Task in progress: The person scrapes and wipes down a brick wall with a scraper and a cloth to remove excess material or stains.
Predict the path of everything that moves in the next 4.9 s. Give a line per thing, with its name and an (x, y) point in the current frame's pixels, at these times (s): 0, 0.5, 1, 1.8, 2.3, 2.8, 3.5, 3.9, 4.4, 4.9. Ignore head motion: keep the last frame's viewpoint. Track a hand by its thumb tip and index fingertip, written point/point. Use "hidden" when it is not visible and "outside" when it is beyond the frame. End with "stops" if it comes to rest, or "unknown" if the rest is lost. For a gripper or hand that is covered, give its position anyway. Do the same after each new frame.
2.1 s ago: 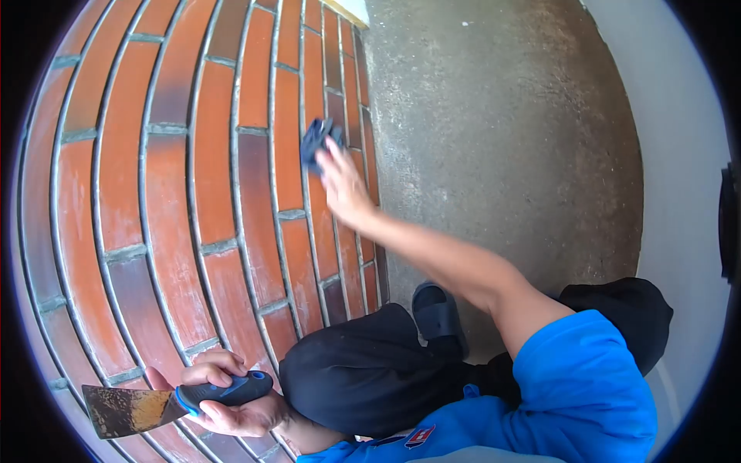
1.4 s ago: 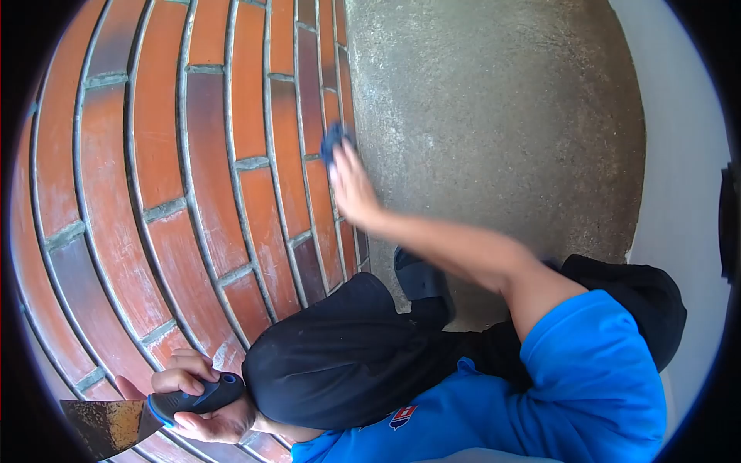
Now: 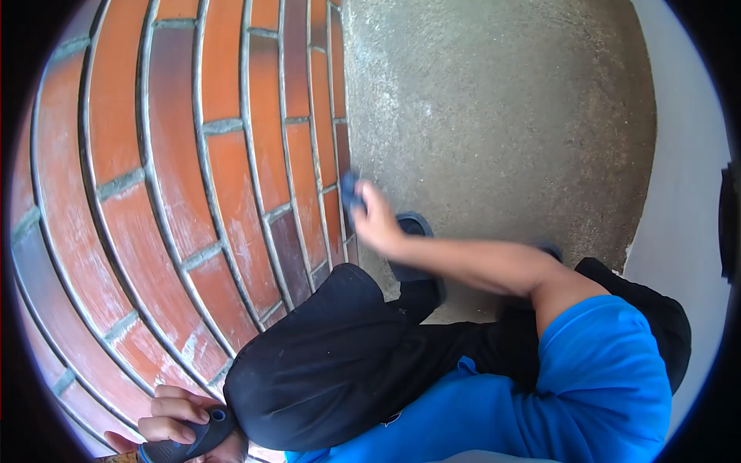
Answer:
dark blue-gray cloth: (351, 192) (350, 262) (351, 274) (304, 179) (316, 270) (246, 301) (178, 29) (109, 271) (49, 277) (72, 301)
blue-handled metal scraper: (144, 454) (205, 457) (207, 459) (227, 461) outside outside outside outside outside outside
left hand: (166, 455)/(146, 408) outside outside/(191, 461) outside outside/(141, 459) outside/(143, 462) outside outside stops
right hand: (357, 203)/(353, 188) (352, 275)/(355, 261) (346, 283)/(350, 270) (311, 189)/(309, 186) (332, 281)/(322, 275) (269, 295)/(261, 304) (188, 61)/(178, 33) (134, 270)/(118, 281) (70, 270)/(53, 282) (89, 280)/(74, 307)

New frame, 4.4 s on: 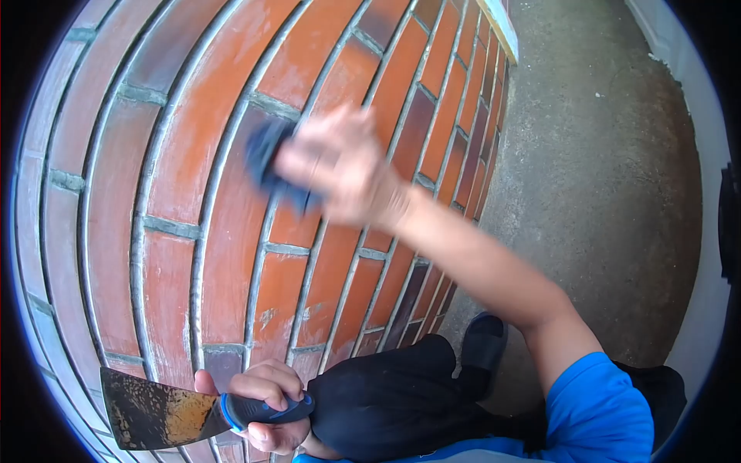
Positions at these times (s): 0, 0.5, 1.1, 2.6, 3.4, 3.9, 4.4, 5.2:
dark blue-gray cloth: (274, 160) (275, 194) outside outside outside hidden outside hidden
blue-handled metal scraper: (220, 412) (226, 414) (217, 409) (223, 332) (297, 310) (295, 313) (235, 318) (151, 429)
left hand: (250, 430)/(181, 356) (258, 429)/(182, 354) (246, 419)/(182, 352) (266, 353)/(216, 282) (311, 293)/(300, 294) (297, 284)/(297, 288) (277, 301)/(206, 260) (168, 430)/(136, 397)
right hand: (298, 177)/(283, 166) (305, 198)/(286, 199) outside outside outside outside outside unknown

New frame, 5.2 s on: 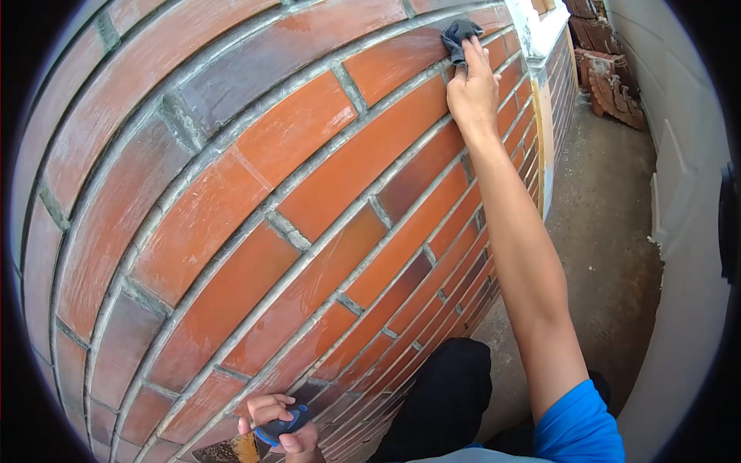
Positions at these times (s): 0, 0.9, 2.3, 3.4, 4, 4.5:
dark blue-gray cloth: (461, 39) (341, 330) (503, 204) (579, 302) (572, 295) (559, 281)
blue-handled metal scraper: (257, 439) (269, 448) (268, 439) (269, 434) stops
left hand: (290, 440)/(235, 409) (296, 450)/(235, 419) (291, 435)/(255, 404) (297, 432)/(253, 400) (292, 428)/(247, 400) (294, 430)/(244, 405)
right hand: (453, 69)/(448, 37) (365, 341)/(359, 349) (498, 222)/(501, 200) (601, 292)/(601, 274) (593, 298)/(581, 274) (576, 281)/(564, 264)

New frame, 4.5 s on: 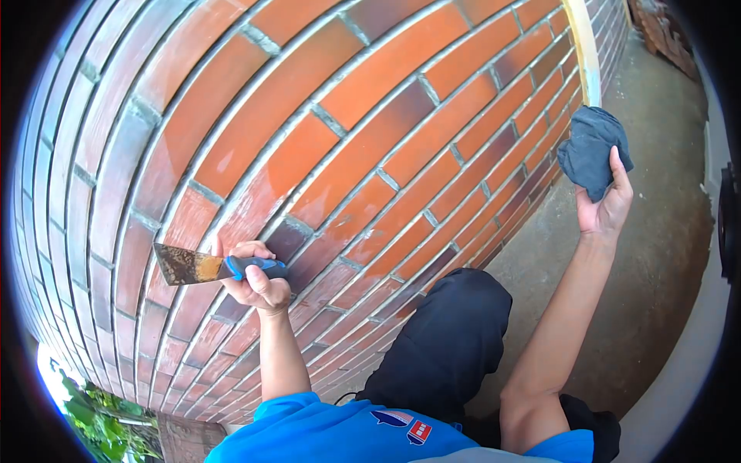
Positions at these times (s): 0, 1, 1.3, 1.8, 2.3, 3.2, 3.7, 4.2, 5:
dark blue-gray cloth: (594, 149) (259, 22) (116, 251) outside (415, 46) (473, 93) (507, 130) (494, 202) (419, 214)
blue-handled metal scraper: (226, 267) (214, 334) (252, 338) (270, 324) (275, 345) (290, 334) (296, 280) (404, 207) (393, 225)
left hand: (250, 266)/(211, 235) (231, 346)/(201, 309) (276, 346)/(249, 301) (284, 342)/(267, 299) (294, 361)/(277, 318) (303, 359)/(280, 301) (314, 301)/(300, 242) (410, 222)/(412, 190) (382, 238)/(400, 211)
right hand: (614, 148)/(600, 130) (287, 46)/(251, 21) (137, 270)/(131, 255) outside (418, 80)/(407, 49) (469, 117)/(469, 88) (511, 144)/(510, 121) (492, 200)/(495, 178) (386, 221)/(417, 167)

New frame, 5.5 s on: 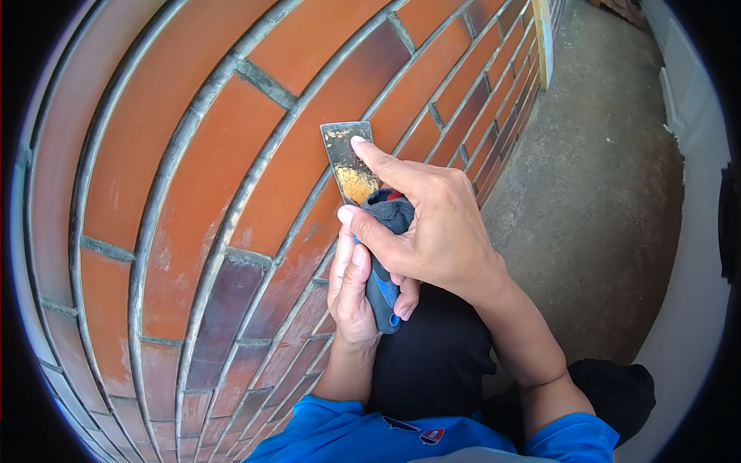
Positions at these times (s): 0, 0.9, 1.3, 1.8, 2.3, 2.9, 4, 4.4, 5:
dark blue-gray cloth: (390, 212) (384, 205) (411, 190) (302, 139) (419, 22) (603, 191) (617, 187) (611, 198) (642, 175)
blue-handled metal scraper: (366, 220) (361, 212) (361, 230) (289, 388) (294, 371) (474, 147) (630, 144) (628, 128) (677, 135)
left hand: (351, 247)/(366, 198) (351, 246)/(366, 198) (346, 253)/(362, 210) (301, 420)/(355, 389) (304, 403)/(349, 368) (501, 180)/(492, 139) (477, 274)/(487, 284) (590, 140)/(593, 152) (678, 171)/(667, 141)
right hand: (359, 215)/(371, 151) (361, 208)/(369, 151) (371, 180)/(377, 135) (301, 216)/(264, 219) (446, 54)/(421, 8) (564, 209)/(550, 157) (619, 139)/(614, 146) (606, 149)/(604, 155) (687, 133)/(652, 123)

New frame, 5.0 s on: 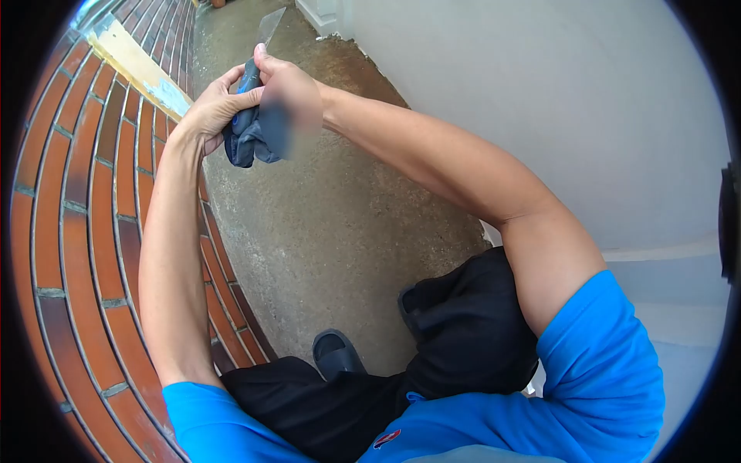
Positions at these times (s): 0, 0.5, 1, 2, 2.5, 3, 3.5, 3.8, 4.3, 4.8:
dark blue-gray cloth: (255, 134) (253, 193) (259, 184) (242, 193) (233, 198) (270, 249) (321, 306) (339, 320) (385, 337) (383, 356)
blue-handled metal scraper: (255, 60) (253, 157) (275, 131) (297, 141) (275, 141) (282, 198) (297, 270) (313, 292) (375, 292) (357, 319)
left hand: (273, 88)/(261, 73) (257, 163)/(252, 139) (264, 154)/(261, 139) (292, 161)/(285, 150) (269, 167)/(259, 155) unknown
right hand: (259, 45)/(227, 85) (264, 168)/(256, 131) (621, 316)/(628, 279) (611, 270)/(603, 226) (493, 271)/(480, 240) unknown

